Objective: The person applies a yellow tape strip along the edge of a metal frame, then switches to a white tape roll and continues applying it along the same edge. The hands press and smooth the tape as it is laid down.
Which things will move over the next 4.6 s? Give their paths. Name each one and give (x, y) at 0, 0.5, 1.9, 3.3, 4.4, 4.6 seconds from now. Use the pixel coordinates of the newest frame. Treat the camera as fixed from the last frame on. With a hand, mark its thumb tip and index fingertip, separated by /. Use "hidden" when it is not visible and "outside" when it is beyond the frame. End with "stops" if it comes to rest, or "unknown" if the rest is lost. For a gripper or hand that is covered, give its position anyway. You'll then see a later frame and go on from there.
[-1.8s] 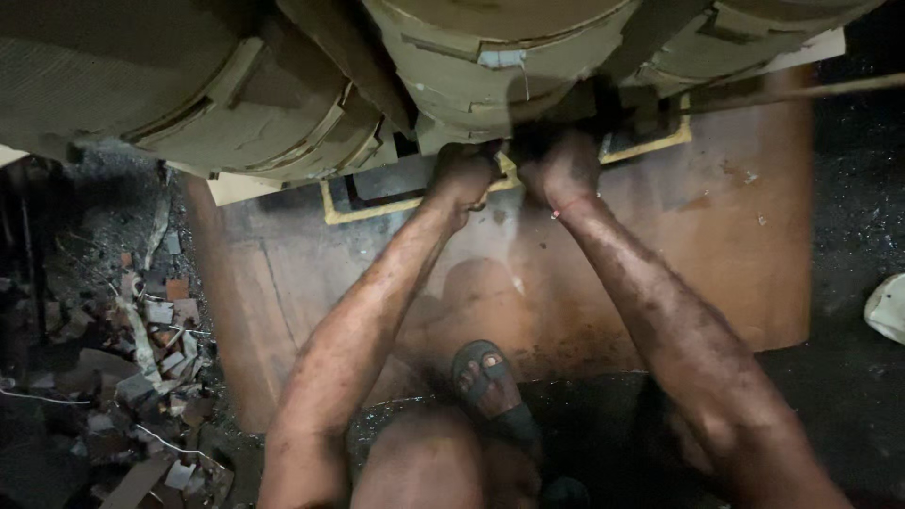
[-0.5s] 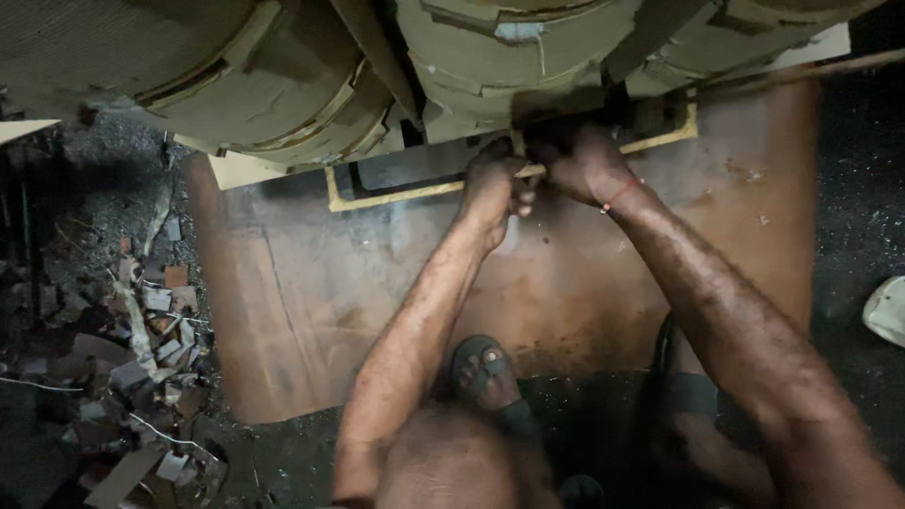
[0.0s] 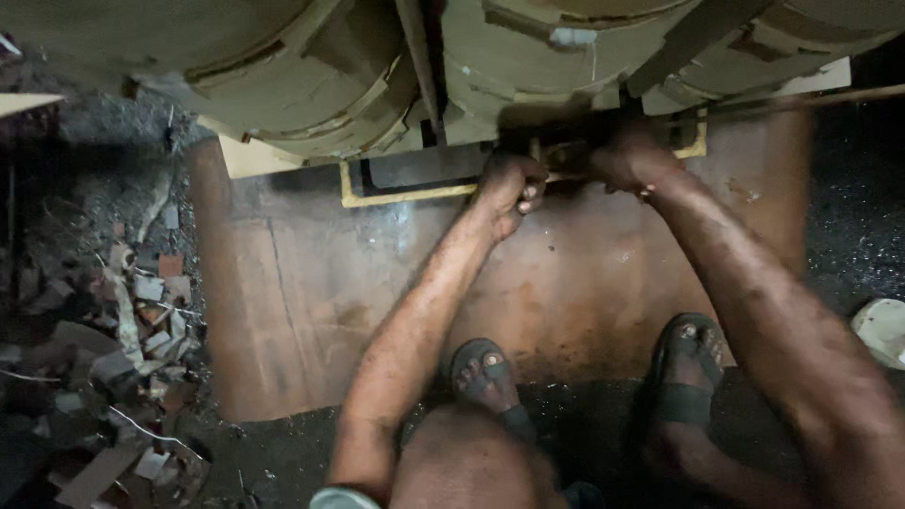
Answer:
left hand: (536, 173)/(536, 172) (530, 166)/(529, 162) (510, 165)/(511, 166) (529, 154)/(533, 154) (542, 166)/(542, 160) (515, 169)/(527, 157)
right hand: (557, 161)/(569, 148) (525, 148)/(527, 137) (728, 243)/(759, 241) (793, 249)/outside (563, 221)/(577, 173) (564, 234)/(578, 186)

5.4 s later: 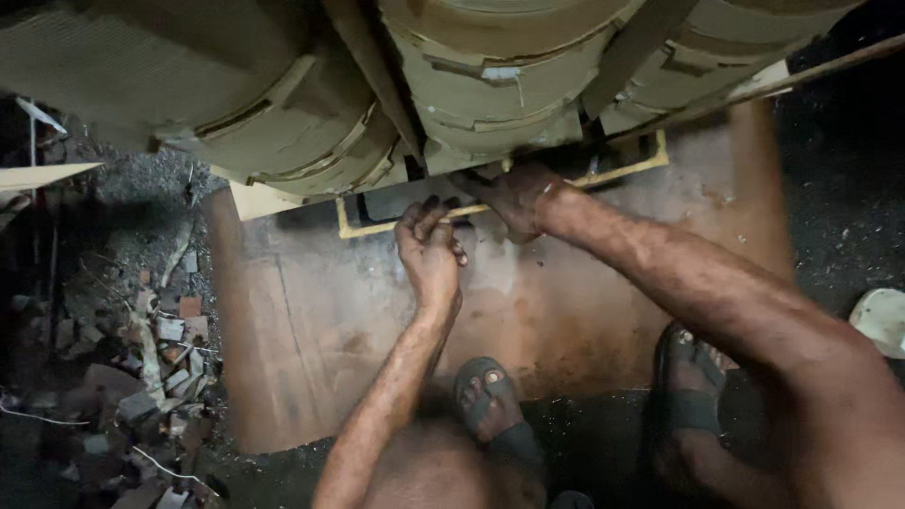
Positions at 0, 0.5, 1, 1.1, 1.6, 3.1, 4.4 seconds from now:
left hand: (445, 224)/(422, 203) (519, 191)/(503, 184) (486, 183)/(475, 166) (491, 178)/(478, 160) (540, 159)/(521, 130) (504, 287)/(494, 295) (468, 308)/(474, 305)
right hand: (500, 215)/(446, 172) (806, 362)/(711, 307) unknown

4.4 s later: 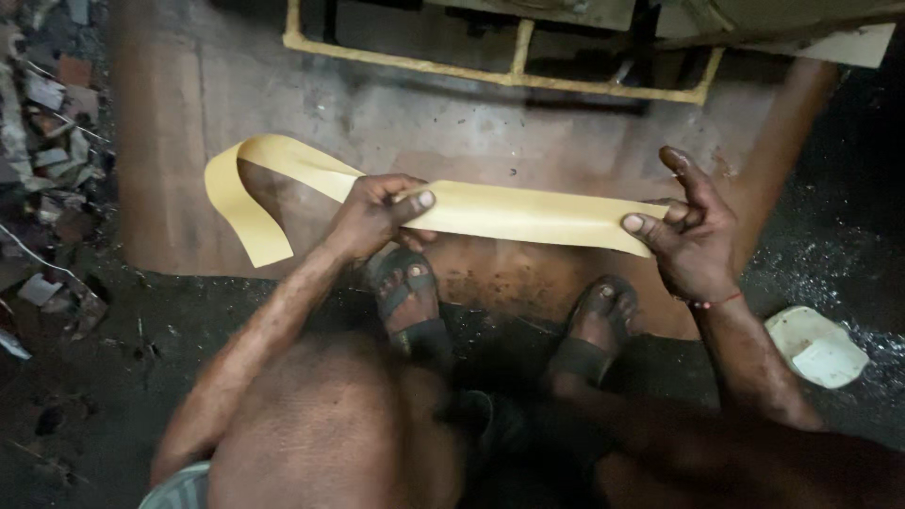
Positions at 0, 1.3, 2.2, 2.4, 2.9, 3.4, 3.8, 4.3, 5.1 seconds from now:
long yellow paper tape strip: (396, 201) (339, 178) (256, 145) stops
short yellow paper tape strip: hidden hidden (560, 248) (621, 205) (633, 226) (602, 229) (593, 236) (616, 237) (671, 58)
left hand: (425, 198)/(433, 197) (392, 190)/(359, 191) (483, 201)/(506, 153) (615, 193)/(629, 185) (483, 216)/(489, 183) (617, 211)/(633, 202) (607, 227)/(630, 222) (662, 214)/(690, 208) (580, 75)/(576, 45)
right hand: (630, 222)/(668, 157) (600, 188)/(702, 113) (708, 179)/(791, 105) (645, 187)/(717, 109) (743, 185)/(835, 91) (638, 216)/(648, 177) (629, 217)/(639, 177) (690, 191)/(684, 162) (716, 58)/(711, 43)

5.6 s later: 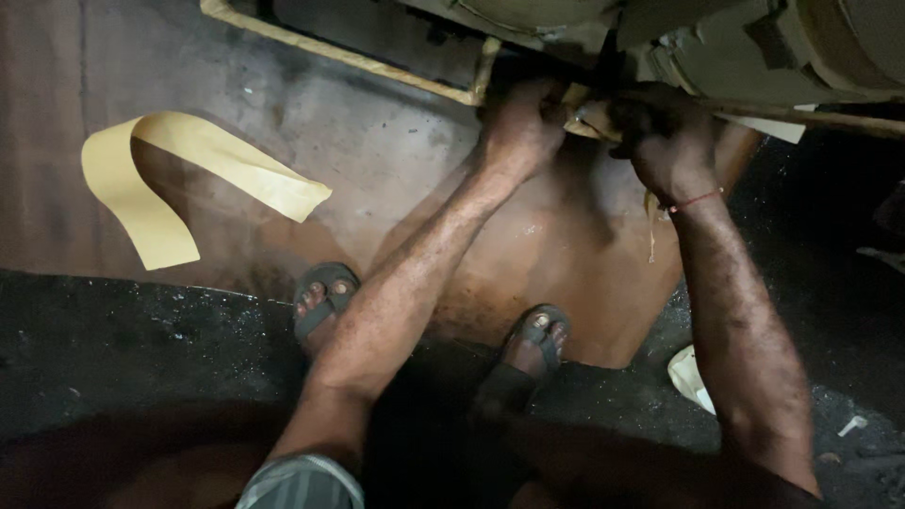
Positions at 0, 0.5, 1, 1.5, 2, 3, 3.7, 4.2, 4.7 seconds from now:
short yellow paper tape strip: (594, 116) (597, 113) (599, 115) (600, 112) (607, 107) (513, 109) (496, 48) (485, 71) (500, 73)
left hand: (560, 106)/(561, 90) (560, 113)/(559, 103) (572, 108)/(570, 105) (567, 95)/(566, 82) (574, 110)/(572, 74) (582, 101)/(567, 94) (533, 78)/(527, 79) (586, 128)/(560, 54) (582, 106)/(587, 83)
right hand: (625, 112)/(613, 97) (599, 119)/(603, 90) (602, 132)/(607, 100) (596, 128)/(604, 86) (616, 127)/(611, 88) (586, 106)/(594, 88) (579, 78)/(616, 69) (586, 87)/(632, 59) (601, 117)/(608, 85)

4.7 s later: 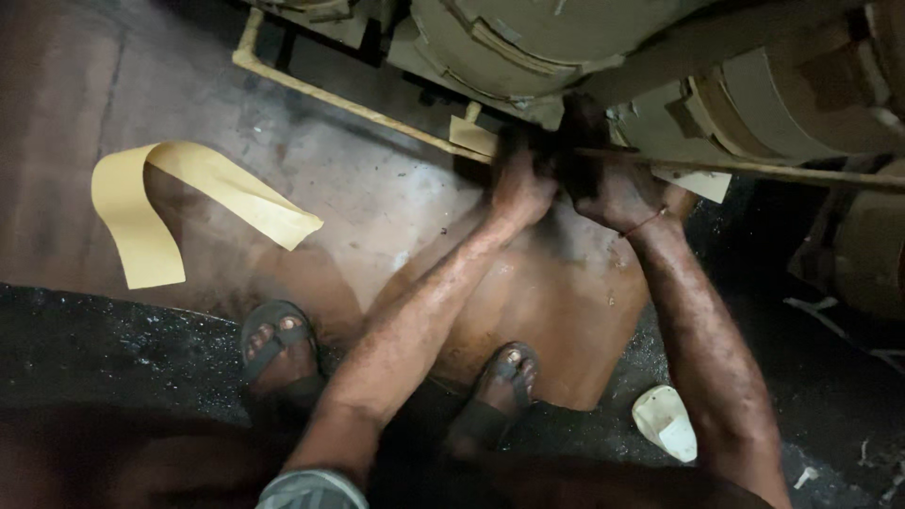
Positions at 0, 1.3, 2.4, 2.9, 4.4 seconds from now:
short yellow paper tape strip: (478, 137) (583, 168) (557, 192) (514, 125) (534, 134)
left hand: (547, 169)/(552, 150) (542, 161)/(539, 147) (553, 168)/(556, 149) (535, 155)/(529, 143) (567, 161)/(579, 134)
right hand: (563, 178)/(568, 153) (586, 182)/(606, 135) (580, 223)/(655, 162) (562, 142)/(622, 101) (600, 166)/(612, 130)

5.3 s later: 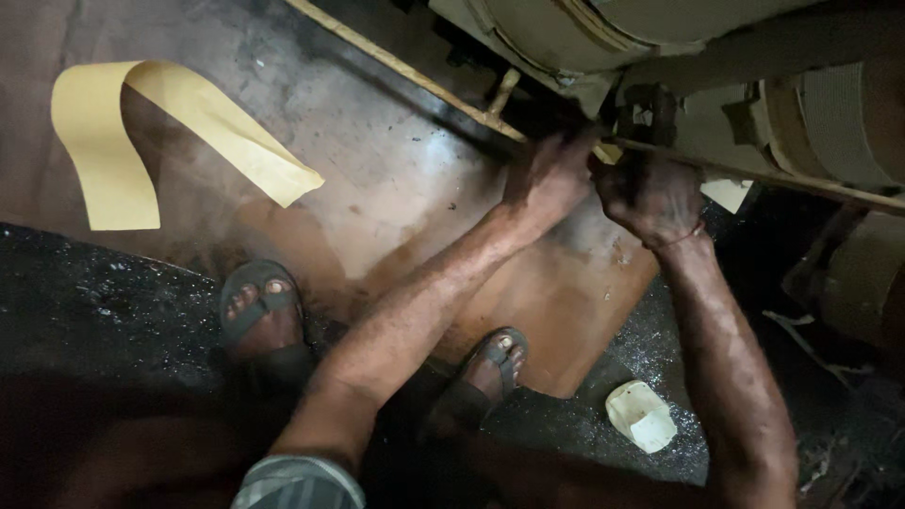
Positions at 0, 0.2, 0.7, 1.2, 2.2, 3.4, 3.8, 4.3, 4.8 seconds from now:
short yellow paper tape strip: (607, 151) (613, 159) (612, 183) (587, 121) (606, 166) hidden (625, 167) (631, 160) (642, 171)
left hand: (583, 160)/(595, 121) (589, 141)/(601, 128) (597, 159)/(612, 134) (592, 135)/(596, 115) (600, 145)/(609, 110) (617, 110)/(616, 99) (607, 162)/(620, 134) (635, 127)/(641, 111) (616, 159)/(634, 132)
right hand: (602, 170)/(613, 125) (607, 181)/(626, 140) (620, 210)/(692, 173) (610, 151)/(665, 126) (626, 174)/(660, 126) (643, 175)/(690, 94) (621, 193)/(733, 142) (650, 192)/(773, 140) (636, 178)/(756, 129)

